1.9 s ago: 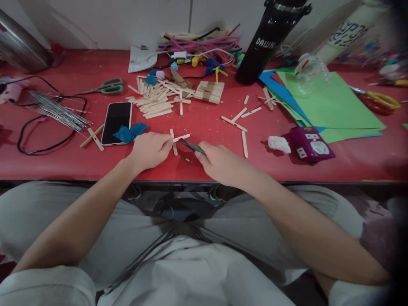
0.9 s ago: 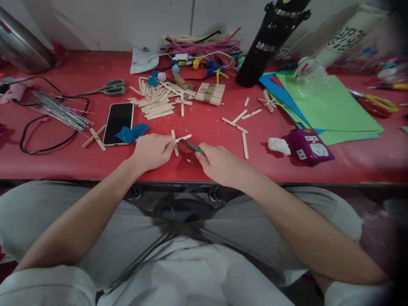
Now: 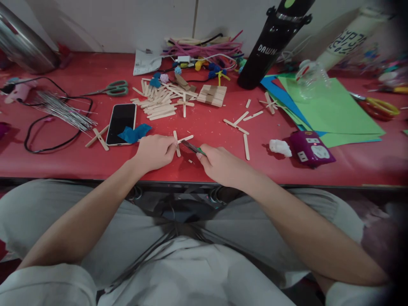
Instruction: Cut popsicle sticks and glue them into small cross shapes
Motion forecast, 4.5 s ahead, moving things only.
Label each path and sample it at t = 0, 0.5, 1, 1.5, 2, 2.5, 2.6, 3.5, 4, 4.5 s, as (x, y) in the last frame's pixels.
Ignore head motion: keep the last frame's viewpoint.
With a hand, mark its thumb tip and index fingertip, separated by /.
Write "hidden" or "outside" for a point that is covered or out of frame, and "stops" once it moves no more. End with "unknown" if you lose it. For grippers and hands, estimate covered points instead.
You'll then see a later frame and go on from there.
green utility knife: (200, 150) (199, 151) (197, 151) (196, 152) (199, 150) (198, 149) (198, 150) (205, 153) (207, 139) (196, 145)
long wooden popsicle stick: (182, 140) (182, 141) (181, 140) (181, 139) (182, 139) (182, 139) (182, 139) (181, 140) (176, 135) (173, 133)
left hand: (175, 143)/(171, 150) (175, 143)/(171, 150) (176, 144)/(172, 152) (175, 144)/(172, 151) (175, 143)/(171, 152) (175, 143)/(171, 152) (174, 144)/(170, 152) (175, 143)/(171, 151) (171, 137)/(166, 145) (166, 134)/(162, 142)
right hand: (200, 155)/(201, 161) (200, 155)/(201, 160) (200, 155)/(201, 161) (200, 157)/(200, 162) (200, 154)/(203, 160) (200, 154)/(201, 160) (200, 154)/(201, 160) (202, 156)/(203, 157) (207, 145)/(198, 133) (199, 148)/(188, 138)

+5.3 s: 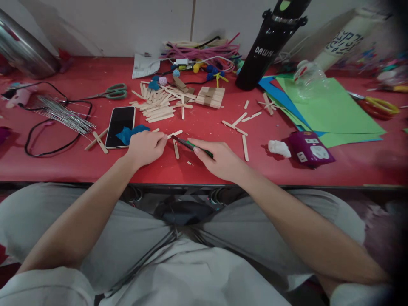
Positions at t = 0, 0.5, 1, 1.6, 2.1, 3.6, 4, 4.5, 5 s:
green utility knife: (194, 147) (194, 147) (194, 150) (197, 138) stops
long wooden popsicle stick: (172, 135) (172, 136) (171, 134) (192, 141) (198, 145) (199, 147) (197, 146) (191, 141) (187, 143)
left hand: (166, 138)/(161, 145) (166, 138)/(161, 145) (164, 136)/(159, 145) (181, 146)/(169, 161) (186, 153)/(175, 167) (190, 156)/(181, 170) (186, 151)/(179, 166) (182, 146)/(175, 163) (182, 152)/(173, 164)
right hand: (196, 150)/(185, 141) (196, 150)/(187, 140) (197, 152)/(186, 143) (190, 151)/(187, 150) (191, 151)/(191, 154) (191, 149)/(192, 157) (192, 150)/(192, 156) (191, 151)/(188, 147) (194, 153)/(194, 157)

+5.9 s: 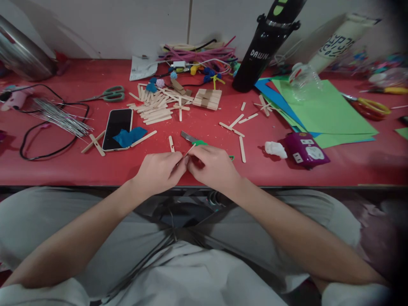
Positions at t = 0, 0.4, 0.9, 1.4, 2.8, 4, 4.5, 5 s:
green utility knife: (198, 143) (200, 144) (209, 136) (202, 152) (190, 155) stops
long wooden popsicle stick: (190, 150) (185, 147) (169, 142) (169, 144) (163, 148) stops
left hand: (184, 160)/(174, 171) (178, 150)/(167, 164) (164, 138)/(149, 149) (164, 138)/(147, 149) (163, 132)/(147, 146) stops
right hand: (191, 158)/(190, 162) (203, 142)/(212, 151) (208, 141)/(208, 141) (195, 154)/(195, 155) (186, 156)/(191, 165) (186, 158)/(188, 168) (186, 159)/(187, 168) (185, 159)/(185, 167)

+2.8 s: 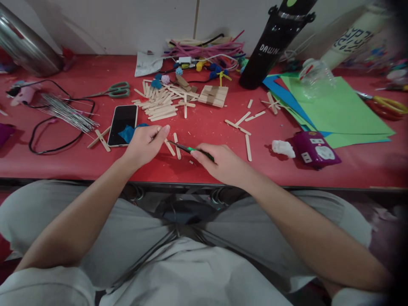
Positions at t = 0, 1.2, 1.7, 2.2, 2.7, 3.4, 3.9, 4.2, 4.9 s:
right hand: (191, 153)/(196, 162) (191, 155)/(193, 165) (191, 156)/(192, 165) (190, 156)/(189, 164) (192, 155)/(189, 163) (190, 151)/(188, 159) stops

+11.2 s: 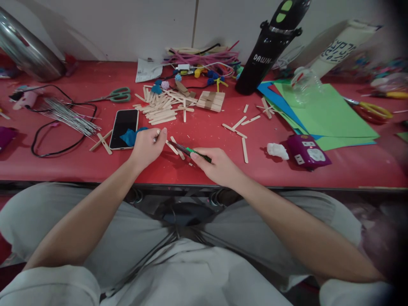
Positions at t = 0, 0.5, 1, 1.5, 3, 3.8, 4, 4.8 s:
green utility knife: (193, 152) (193, 152) (190, 154) (192, 155) (196, 157) (204, 143) (202, 148) (210, 145)
long wooden popsicle stick: (170, 145) (170, 145) (170, 146) (173, 147) (171, 146) (173, 137) (174, 129) (183, 148)
left hand: (166, 130)/(152, 144) (164, 131)/(151, 143) (166, 131)/(152, 144) (171, 131)/(159, 146) (171, 134)/(160, 145) (169, 128)/(160, 144) (165, 125)/(162, 142) (177, 144)/(168, 152)
right hand: (190, 154)/(183, 159) (191, 155)/(185, 162) (194, 159)/(194, 162) (196, 162)/(197, 164) (194, 162)/(193, 163) (210, 147)/(203, 142) (210, 160)/(197, 141) (223, 148)/(212, 143)

